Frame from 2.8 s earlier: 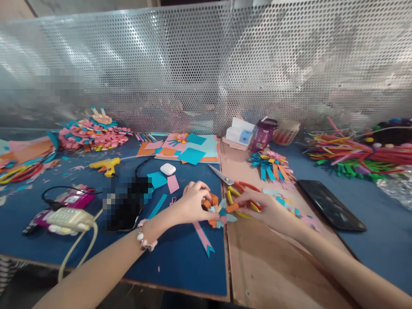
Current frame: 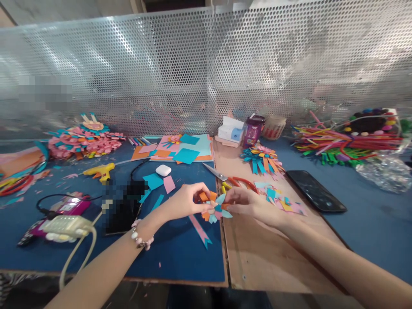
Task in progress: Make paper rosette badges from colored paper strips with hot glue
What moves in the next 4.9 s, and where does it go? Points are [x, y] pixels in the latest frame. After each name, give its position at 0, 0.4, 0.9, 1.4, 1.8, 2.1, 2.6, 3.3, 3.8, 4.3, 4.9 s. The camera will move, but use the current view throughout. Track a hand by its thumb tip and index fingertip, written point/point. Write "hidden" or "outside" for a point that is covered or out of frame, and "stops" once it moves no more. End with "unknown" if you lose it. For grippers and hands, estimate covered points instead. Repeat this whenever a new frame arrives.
right hand: [225, 207]/[226, 204] [225, 207]/[227, 201] [226, 206]/[226, 201] [227, 207]/[225, 202] [227, 209]/[226, 202] [226, 206]/[227, 199] [226, 203]/[225, 193] [226, 200]/[222, 189] [226, 202]/[221, 193] [226, 205]/[221, 200] [233, 190]/[224, 184]

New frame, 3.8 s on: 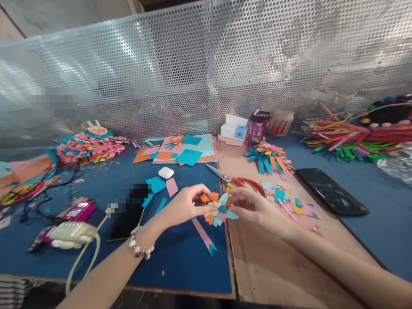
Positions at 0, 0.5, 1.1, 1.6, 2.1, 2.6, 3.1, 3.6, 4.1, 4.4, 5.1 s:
layered paper flower rosette: [220, 209] [221, 210] [220, 206] [226, 219] [232, 235] [232, 234] [234, 238] [228, 214] [212, 203] [213, 219] [206, 225]
orange paper loop: hidden hidden [230, 202] [237, 219] [246, 236] [246, 235] [249, 241] [244, 213] hidden hidden hidden
left hand: [218, 207]/[211, 202] [217, 210]/[211, 202] [215, 207]/[208, 199] [213, 217]/[218, 217] [212, 234]/[225, 236] [213, 232]/[226, 235] [216, 238]/[229, 238] [217, 218]/[215, 198] [209, 202]/[203, 178] [181, 190]/[181, 183] [184, 202]/[187, 196]
right hand: [231, 207]/[225, 196] [231, 209]/[225, 204] [237, 194]/[227, 187] [231, 220]/[235, 200] [239, 232]/[238, 227] [241, 229]/[236, 227] [241, 233]/[236, 231] [233, 217]/[231, 215] [215, 202]/[218, 185] [217, 215]/[220, 202] [212, 222]/[211, 200]

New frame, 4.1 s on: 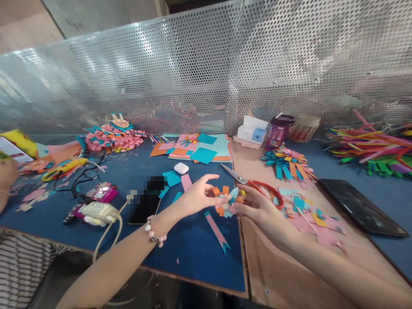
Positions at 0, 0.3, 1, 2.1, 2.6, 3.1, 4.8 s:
layered paper flower rosette: [229, 203] [229, 217] [222, 222] [221, 190] stops
left hand: [226, 201]/[220, 177] [198, 186]/[198, 180] [199, 198]/[203, 193] unknown
right hand: [234, 202]/[235, 185] [235, 215]/[237, 202] [229, 220]/[227, 199] [223, 181]/[224, 172] [232, 178]/[231, 175] [346, 196]/[341, 197] unknown

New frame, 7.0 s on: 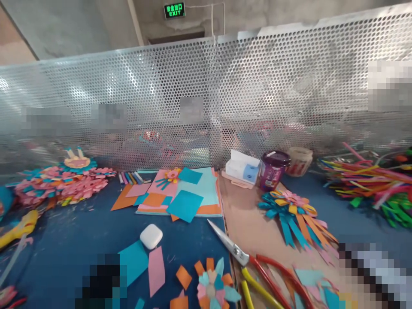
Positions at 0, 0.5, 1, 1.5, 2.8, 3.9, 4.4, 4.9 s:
layered paper flower rosette: [214, 288] [214, 288] [214, 288] [209, 292] [191, 290] outside hidden hidden
yellow hot glue gun: [21, 228] [21, 228] [21, 228] [21, 228] [21, 228] [42, 222] [115, 226] [194, 231]
orange paper loop: [184, 276] [184, 276] [184, 276] [180, 281] [173, 287] [170, 308] stops

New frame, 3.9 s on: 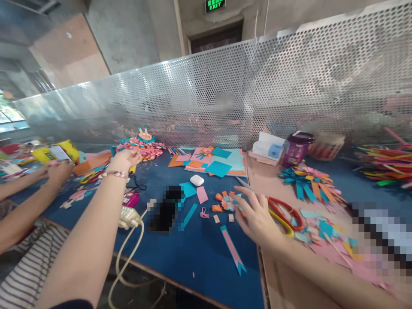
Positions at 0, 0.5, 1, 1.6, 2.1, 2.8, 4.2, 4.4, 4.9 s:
yellow hot glue gun: [131, 169] [169, 177] [224, 188] [265, 201] [253, 204] [246, 207] stops
orange paper loop: [219, 197] [219, 197] [219, 197] [219, 197] [216, 192] [215, 187] [214, 186] stops
left hand: [148, 146]/[148, 145] [207, 156]/[206, 151] [334, 261]/[304, 215] [217, 192]/[217, 187] [216, 194]/[217, 191] [212, 189]/[215, 184] [213, 190]/[215, 185] [213, 189]/[215, 184] [211, 187]/[213, 183]
right hand: [237, 207]/[229, 196] [199, 174]/[199, 164] [218, 189]/[210, 192] [255, 210]/[242, 212] [245, 208]/[239, 217] [238, 210]/[235, 224] [237, 211]/[238, 228] stops

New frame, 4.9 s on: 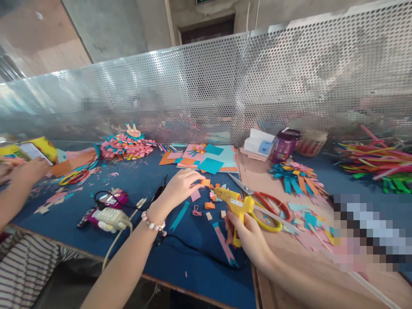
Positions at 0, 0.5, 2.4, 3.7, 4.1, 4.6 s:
yellow hot glue gun: [236, 204] [238, 202] hidden [149, 169] stops
orange paper loop: [205, 182] [208, 186] [180, 158] [207, 184] stops
left hand: [204, 185]/[205, 181] [205, 188]/[207, 183] [178, 164]/[175, 156] [205, 187]/[208, 181] stops

